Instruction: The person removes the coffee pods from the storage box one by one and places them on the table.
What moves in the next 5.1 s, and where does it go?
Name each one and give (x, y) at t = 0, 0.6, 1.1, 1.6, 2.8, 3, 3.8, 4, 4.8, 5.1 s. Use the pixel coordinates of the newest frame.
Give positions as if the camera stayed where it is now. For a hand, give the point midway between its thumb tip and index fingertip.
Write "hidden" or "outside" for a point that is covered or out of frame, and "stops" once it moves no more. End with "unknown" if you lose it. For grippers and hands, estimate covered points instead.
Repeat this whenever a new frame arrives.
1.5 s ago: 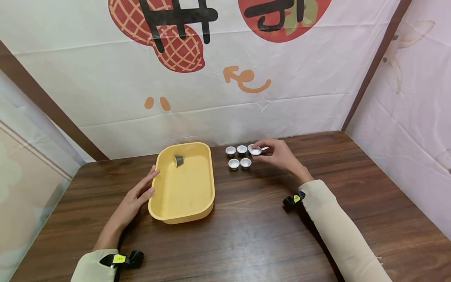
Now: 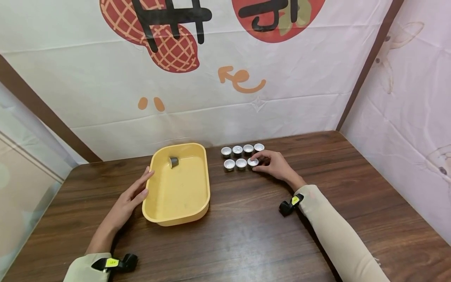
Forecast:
dark coffee pod with silver lid: (173, 161) (173, 161) (173, 161) (173, 161) (173, 161) (173, 161) (174, 162) (174, 163) (175, 172) (175, 174)
right hand: (243, 164) (243, 164) (242, 156) (229, 156) (174, 159) (171, 160) (169, 164) (168, 164) (166, 170) (167, 173)

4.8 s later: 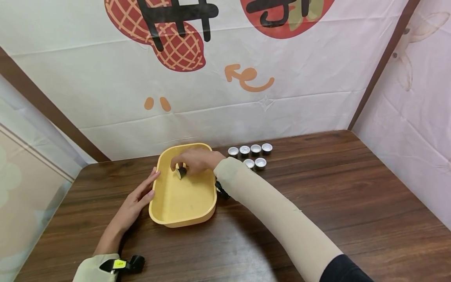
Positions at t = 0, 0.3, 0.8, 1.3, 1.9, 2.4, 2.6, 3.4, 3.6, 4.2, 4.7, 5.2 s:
dark coffee pod with silver lid: (181, 172) (181, 174) (183, 174) (182, 174) (183, 164) (199, 156) (210, 154) (250, 153) (259, 154) (273, 156) (273, 161) (273, 162)
right hand: (172, 171) (173, 173) (174, 176) (173, 176) (173, 166) (189, 158) (199, 156) (239, 154) (247, 154) (262, 156) (262, 162) (262, 161)

